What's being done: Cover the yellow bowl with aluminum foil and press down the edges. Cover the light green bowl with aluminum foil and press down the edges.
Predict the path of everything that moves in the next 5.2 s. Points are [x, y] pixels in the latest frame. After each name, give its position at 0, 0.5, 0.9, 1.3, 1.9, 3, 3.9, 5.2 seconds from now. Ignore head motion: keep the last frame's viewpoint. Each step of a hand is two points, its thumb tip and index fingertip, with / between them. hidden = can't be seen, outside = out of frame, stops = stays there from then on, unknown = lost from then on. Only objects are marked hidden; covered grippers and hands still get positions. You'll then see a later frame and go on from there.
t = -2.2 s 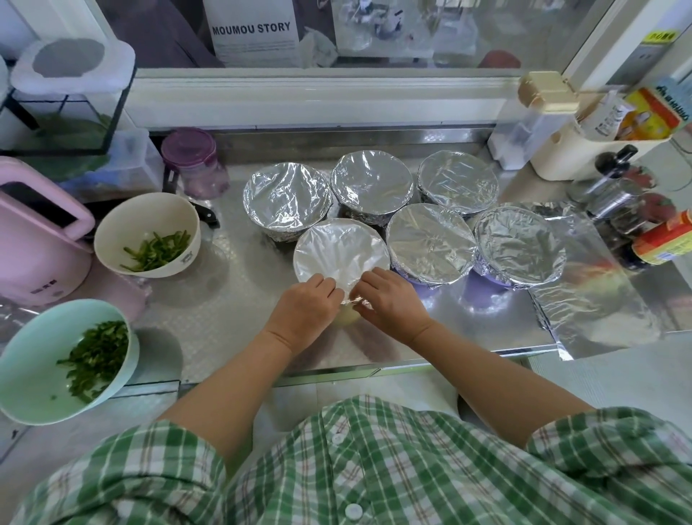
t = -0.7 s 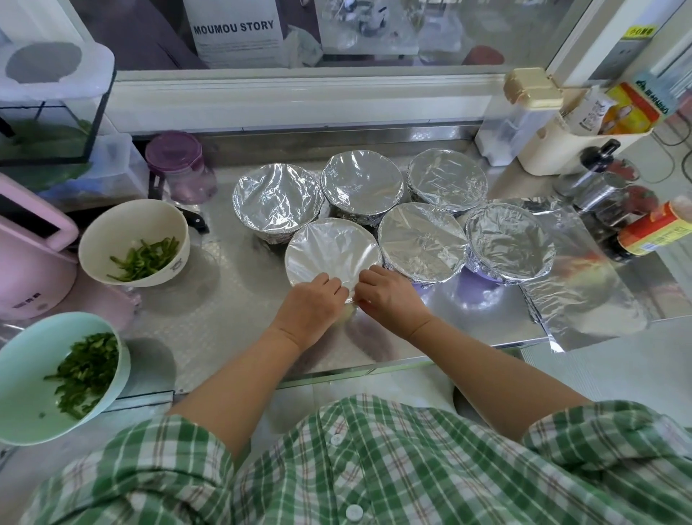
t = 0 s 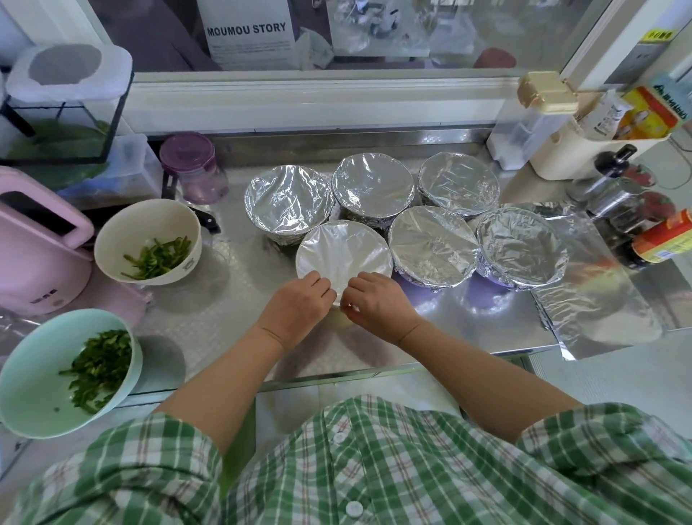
light green bowl of chopped greens: [69, 372] [69, 372] [69, 372] [69, 372] [69, 372] [214, 333] [234, 322] [234, 322]
aluminum foil sheet: [591, 288] [591, 288] [591, 288] [591, 288] [591, 288] [591, 288] [591, 288] [579, 280]
left hand: [312, 300]/[316, 306] [297, 290]/[308, 299] [298, 277]/[299, 290] [304, 283]/[304, 289] [256, 299]/[266, 307] [186, 379]/[192, 373] [473, 351]/[473, 354] [569, 333]/[562, 324]
right hand: [349, 300]/[353, 305] [346, 305]/[347, 305] [340, 300]/[343, 305] [341, 298]/[346, 306] [294, 314]/[303, 315] [271, 319]/[268, 326] [522, 327]/[511, 319] [664, 317]/[667, 323]

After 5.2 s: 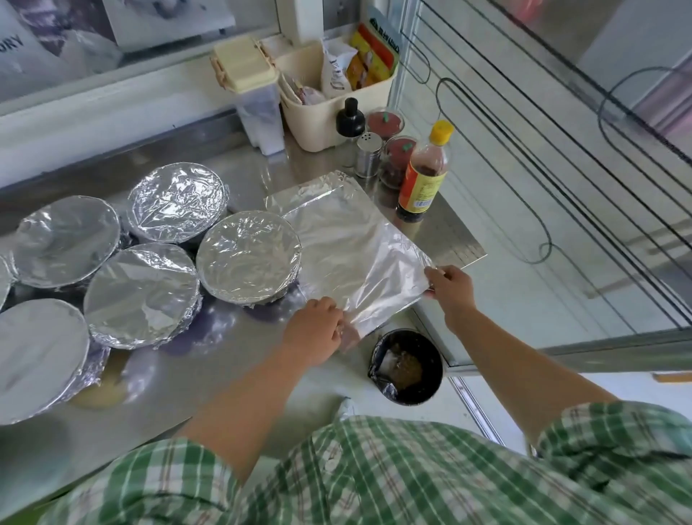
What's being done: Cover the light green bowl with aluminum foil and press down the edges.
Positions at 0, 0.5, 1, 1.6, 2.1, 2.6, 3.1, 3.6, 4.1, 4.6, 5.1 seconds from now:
aluminum foil sheet: [351, 258] [362, 254] [356, 307] [297, 347] [91, 410] outside outside outside outside outside outside
left hand: [336, 325]/[339, 313] [343, 325]/[351, 309] [310, 349]/[308, 331] [217, 378]/[213, 394] outside outside outside outside outside outside outside
right hand: [426, 272]/[428, 278] [437, 286]/[433, 288] [399, 320]/[397, 322] [305, 424]/[333, 399] [103, 469]/[76, 460] outside outside outside outside outside outside

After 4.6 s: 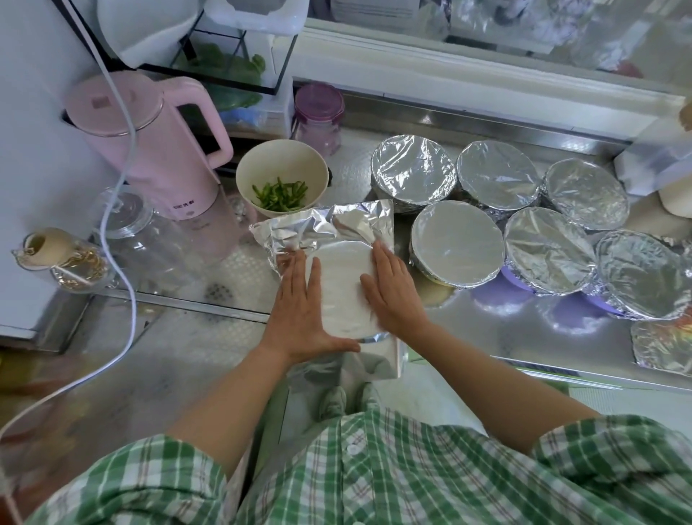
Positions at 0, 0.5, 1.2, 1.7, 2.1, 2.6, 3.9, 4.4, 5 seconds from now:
left hand: [364, 342]/[315, 261] [365, 331]/[316, 256] [368, 343]/[335, 251] [365, 323]/[333, 242] [340, 265]/[315, 239] [349, 259]/[333, 230] [353, 339]/[311, 263] [353, 341]/[308, 253] [374, 340]/[343, 254]
right hand: [362, 273]/[377, 244] [367, 271]/[383, 234] [340, 258]/[343, 232] [341, 261]/[350, 227] [344, 280]/[358, 232] [347, 273]/[361, 233] [364, 342]/[381, 250] [362, 336]/[386, 243] [394, 317]/[395, 292]

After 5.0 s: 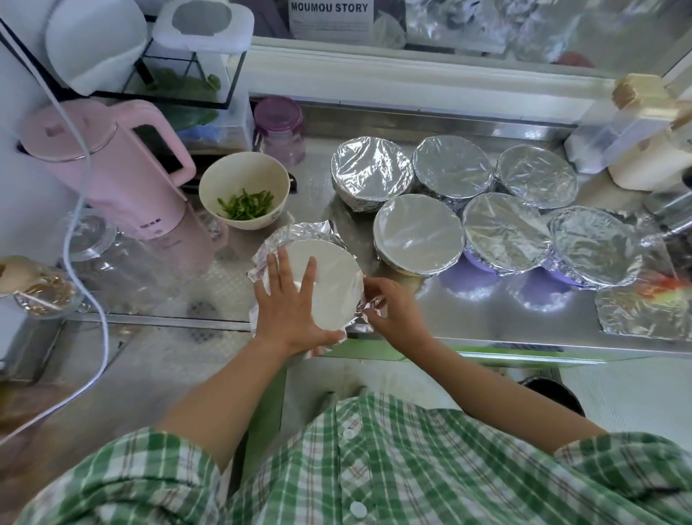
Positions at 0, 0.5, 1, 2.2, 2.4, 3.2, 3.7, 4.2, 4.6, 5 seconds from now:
left hand: [346, 334]/[309, 254] [344, 332]/[309, 254] [345, 332]/[308, 254] [336, 337]/[280, 263] [335, 349]/[286, 263] [336, 348]/[289, 264] [345, 334]/[287, 260] [334, 336]/[274, 258] [337, 330]/[269, 263] [342, 329]/[264, 266]
right hand: [363, 310]/[363, 286] [365, 306]/[363, 300] [362, 314]/[362, 307] [361, 300]/[355, 272] [352, 318]/[353, 278] [366, 311]/[364, 307] [356, 301]/[362, 287] [355, 317]/[358, 281] [362, 302]/[355, 290] [370, 304]/[353, 298]

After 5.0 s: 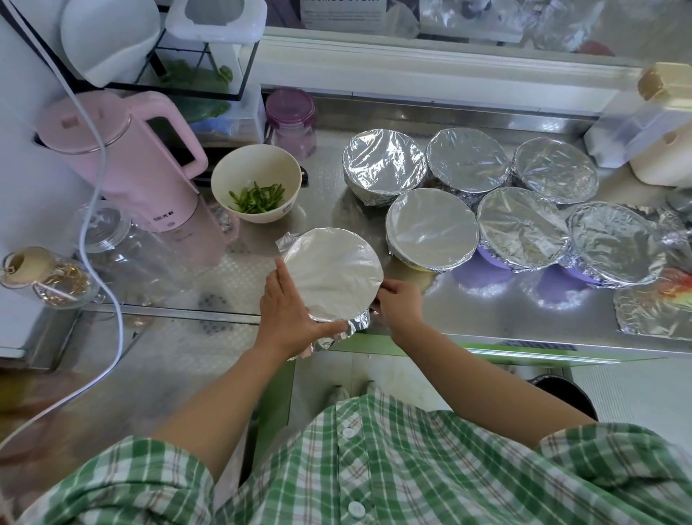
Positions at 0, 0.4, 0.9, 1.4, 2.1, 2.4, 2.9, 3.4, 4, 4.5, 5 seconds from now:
left hand: [353, 324]/[276, 260] [354, 323]/[278, 260] [341, 304]/[280, 271] [344, 338]/[289, 249] [344, 324]/[288, 252] [344, 323]/[288, 254] [350, 313]/[284, 257] [356, 318]/[286, 257] [354, 315]/[286, 244] [349, 309]/[288, 247] [356, 304]/[289, 249]
right hand: [381, 299]/[364, 293] [372, 316]/[355, 284] [380, 293]/[366, 283] [382, 285]/[375, 286] [376, 298]/[378, 294] [378, 293]/[375, 294] [362, 312]/[366, 281] [367, 293]/[371, 278] [374, 291]/[378, 277] [371, 296]/[375, 284] [372, 292]/[367, 294]

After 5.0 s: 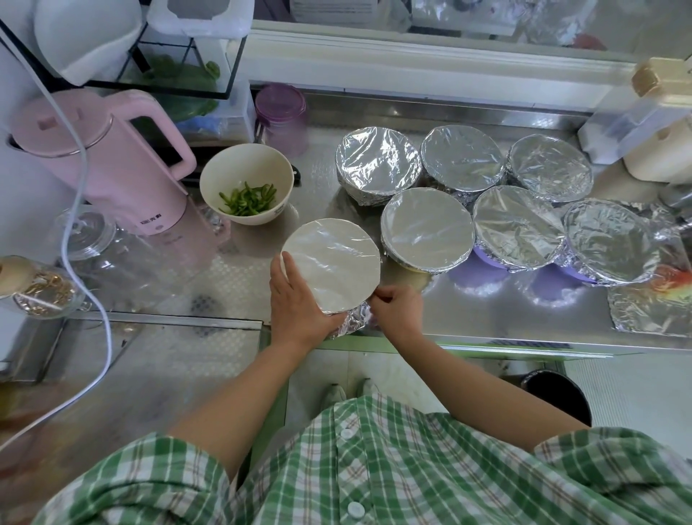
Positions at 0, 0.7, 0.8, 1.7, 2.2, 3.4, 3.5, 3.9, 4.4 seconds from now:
left hand: [351, 308]/[282, 253] [364, 307]/[279, 261] [356, 308]/[273, 260] [364, 309]/[292, 252] [368, 303]/[287, 256] [363, 316]/[292, 251] [367, 312]/[289, 250] [364, 309]/[293, 250] [366, 305]/[293, 252]
right hand: [368, 295]/[362, 297] [364, 293]/[361, 268] [370, 286]/[366, 264] [371, 292]/[370, 292] [368, 293]/[367, 307] [365, 293]/[369, 280] [365, 294]/[368, 284] [365, 298]/[365, 295] [367, 306]/[356, 302]

